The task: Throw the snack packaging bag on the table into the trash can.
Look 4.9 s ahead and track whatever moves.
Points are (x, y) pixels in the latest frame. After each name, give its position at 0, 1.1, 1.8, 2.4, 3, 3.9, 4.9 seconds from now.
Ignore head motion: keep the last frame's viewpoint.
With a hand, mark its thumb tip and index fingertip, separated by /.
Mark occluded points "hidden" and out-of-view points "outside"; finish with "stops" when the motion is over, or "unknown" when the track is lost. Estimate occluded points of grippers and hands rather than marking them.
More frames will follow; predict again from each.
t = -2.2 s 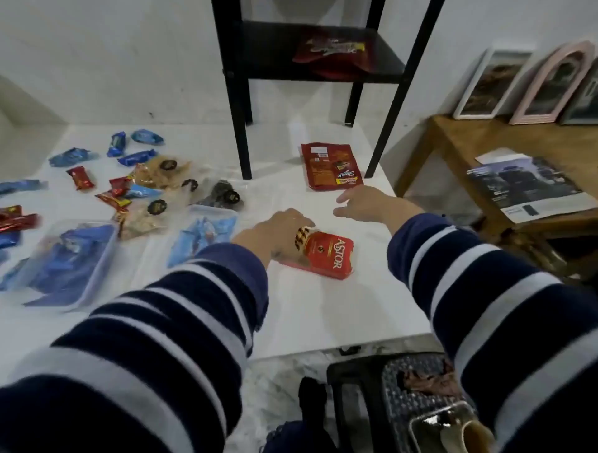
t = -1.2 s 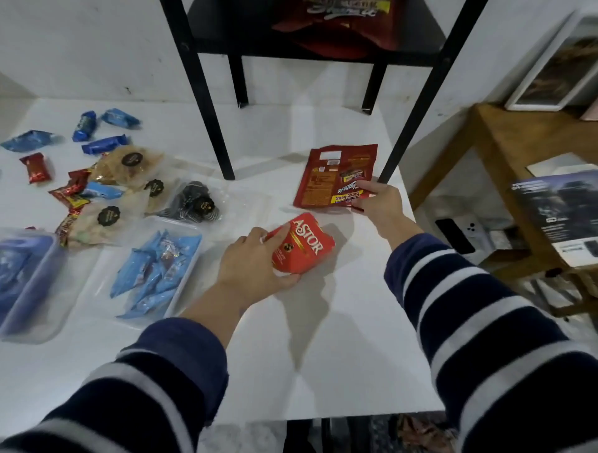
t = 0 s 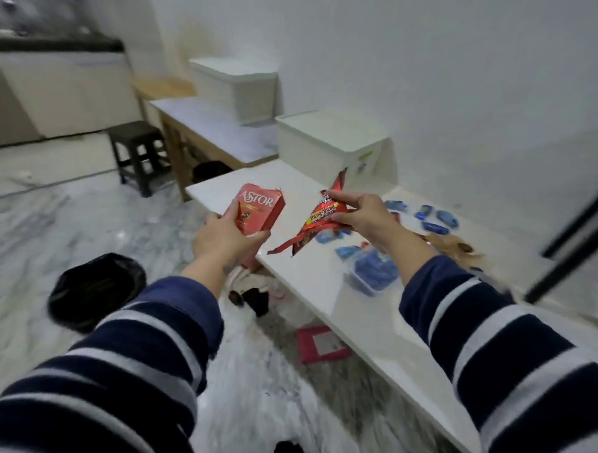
red Astor box: (256, 215) (20, 250) (67, 268) (70, 259) stops
torn red snack pouch: (320, 218) (94, 256) (126, 296) (127, 304) (127, 304) hidden hidden
left hand: (270, 228)/(237, 193) (45, 250)/(21, 269) (83, 267)/(71, 291) (87, 259)/(73, 276) (85, 206)/(85, 204) (466, 246)/(457, 232) outside
right hand: (331, 222)/(327, 196) (87, 240)/(78, 233) (111, 270)/(101, 270) (108, 262)/(106, 261) (111, 202)/(119, 198) (525, 292)/(531, 280) outside

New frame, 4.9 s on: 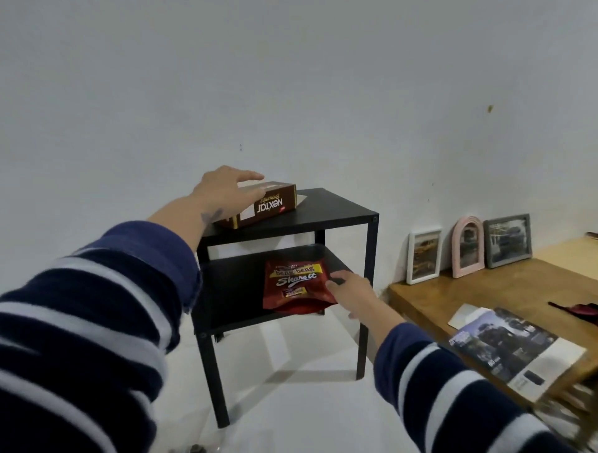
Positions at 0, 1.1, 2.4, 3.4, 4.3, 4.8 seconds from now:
brown Nextar box: (262, 205) outside hidden hidden hidden hidden
red Beng-Beng Share It pouch: (298, 285) (250, 451) hidden hidden hidden hidden
left hand: (264, 185)/(263, 173) (85, 421)/(66, 360) unknown
right hand: (324, 280)/(330, 273) outside/(305, 395) unknown

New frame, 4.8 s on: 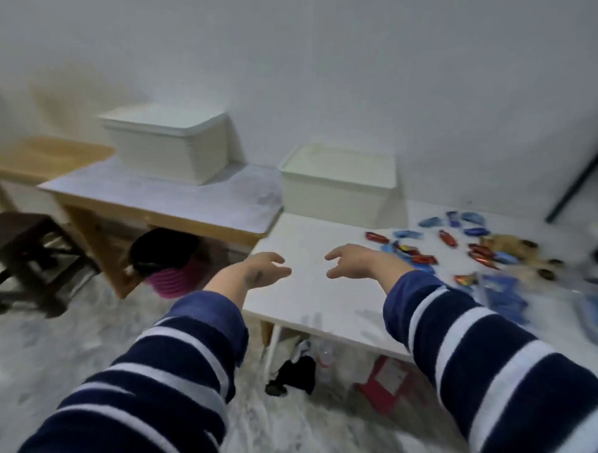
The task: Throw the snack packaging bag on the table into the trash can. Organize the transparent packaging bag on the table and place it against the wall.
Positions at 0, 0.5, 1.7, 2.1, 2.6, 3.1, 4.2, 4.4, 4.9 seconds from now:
clear bag of pastel candies: hidden (597, 281) (551, 265) (553, 261) (559, 263) (572, 264) (558, 240) (531, 222) (450, 190)
left hand: (291, 269)/(282, 261) (501, 291)/(484, 279) (538, 288)/(533, 258) (533, 284)/(530, 249) (538, 280)/(543, 248) (556, 282)/(560, 249) (562, 263)/(536, 223) (538, 248)/(505, 207) (456, 207)/(434, 180)
right hand: (328, 274)/(327, 257) (564, 313)/(551, 299) (584, 280)/(579, 284) (584, 272)/(591, 276) (588, 261)/(581, 268) (594, 261)/(589, 263) (583, 243)/(586, 241) (552, 216)/(553, 213) (463, 182)/(463, 181)

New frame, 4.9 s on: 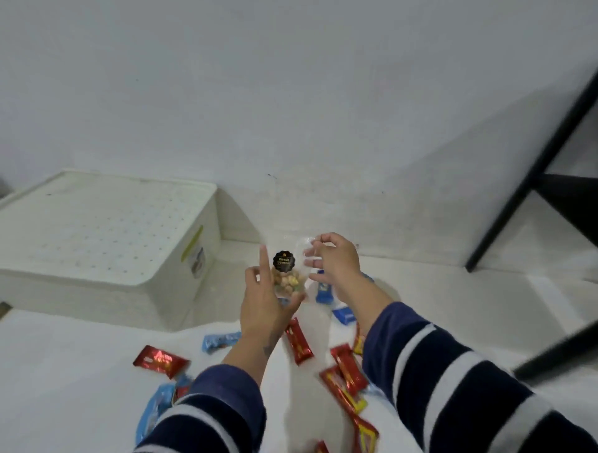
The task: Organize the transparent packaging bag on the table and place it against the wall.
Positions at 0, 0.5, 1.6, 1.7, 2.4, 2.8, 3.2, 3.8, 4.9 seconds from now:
clear bag of pastel candies: (285, 266) (269, 242) stops
clear bag of orange snack sticks: hidden hidden (416, 359) (417, 359) (404, 355) (386, 358) (385, 364) (385, 366) (379, 366)
left hand: (305, 292)/(261, 243) (285, 261)/(249, 223) (407, 394)/(406, 341) (415, 392)/(415, 334) (406, 384)/(382, 325) (398, 306)/(384, 287) (397, 302)/(398, 308) (397, 303)/(398, 309) (378, 299)/(382, 305)
right hand: (316, 242)/(312, 243) (289, 222)/(287, 222) (477, 373)/(468, 355) (499, 384)/(494, 377) (461, 355)/(463, 359) (440, 328)/(431, 328) (444, 340)/(436, 344) (417, 323)/(416, 327) (414, 321)/(404, 319)

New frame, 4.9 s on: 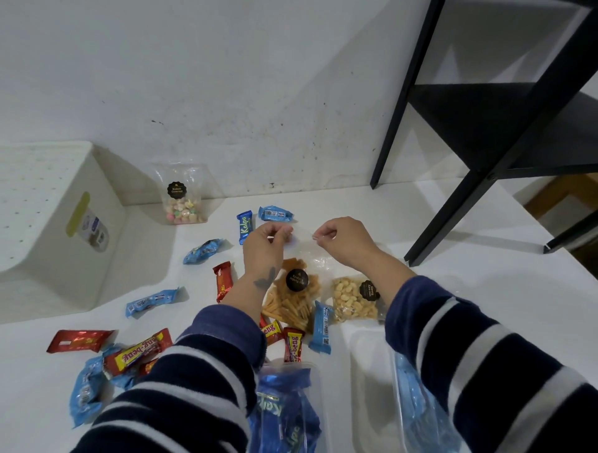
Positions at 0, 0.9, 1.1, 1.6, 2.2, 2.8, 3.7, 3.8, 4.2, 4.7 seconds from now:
clear bag of orange snack sticks: (295, 281) (266, 218) (229, 185) (220, 184) (225, 186) stops
clear bag of pale nuts: (359, 296) (359, 296) (359, 296) (359, 296) (359, 296) (372, 293) (346, 282) stops
left hand: (285, 225)/(291, 230) (285, 250)/(231, 201) (247, 210)/(193, 171) (232, 202)/(192, 174) (267, 237)/(260, 217) (365, 317)/(362, 267) (342, 308)/(334, 258) (333, 304)/(332, 257) (346, 308)/(333, 257) (347, 320)/(336, 256)
right hand: (318, 236)/(311, 237) (296, 181)/(287, 182) (254, 148)/(245, 149) (241, 158)/(233, 157) (290, 208)/(290, 205) (434, 310)/(433, 317) (389, 269)/(394, 284) (386, 268)/(388, 286) (378, 263)/(378, 270) (372, 253)/(369, 256)

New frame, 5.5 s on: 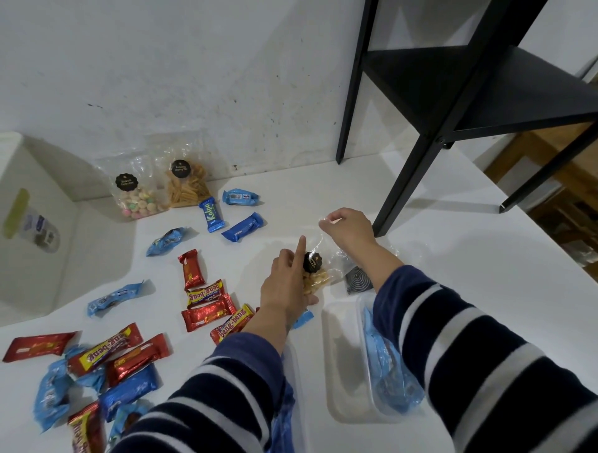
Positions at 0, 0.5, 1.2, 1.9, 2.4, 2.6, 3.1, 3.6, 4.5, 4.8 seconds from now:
clear bag of pale nuts: (316, 262) (310, 254) (306, 271) (296, 263) (293, 258) (278, 220) (231, 165) stops
clear bag of dark cookies: (361, 278) (361, 278) (361, 278) (361, 278) (361, 278) (361, 278) hidden hidden (401, 268) (382, 268)
left hand: (318, 295)/(302, 234) (314, 286)/(288, 232) (302, 228)/(314, 237) (290, 266)/(282, 240) (274, 279)/(280, 234) (272, 241)/(262, 197) (230, 186)/(215, 149) (242, 205)/(231, 177) (373, 288)/(372, 241) (360, 289)/(347, 242)
right hand: (323, 220)/(323, 220) (337, 231)/(333, 229) (320, 235)/(316, 234) (315, 223)/(313, 227) (308, 261)/(305, 231) (298, 224)/(290, 192) (244, 162)/(234, 141) (267, 184)/(259, 176) (437, 282)/(436, 288) (417, 269)/(410, 268)

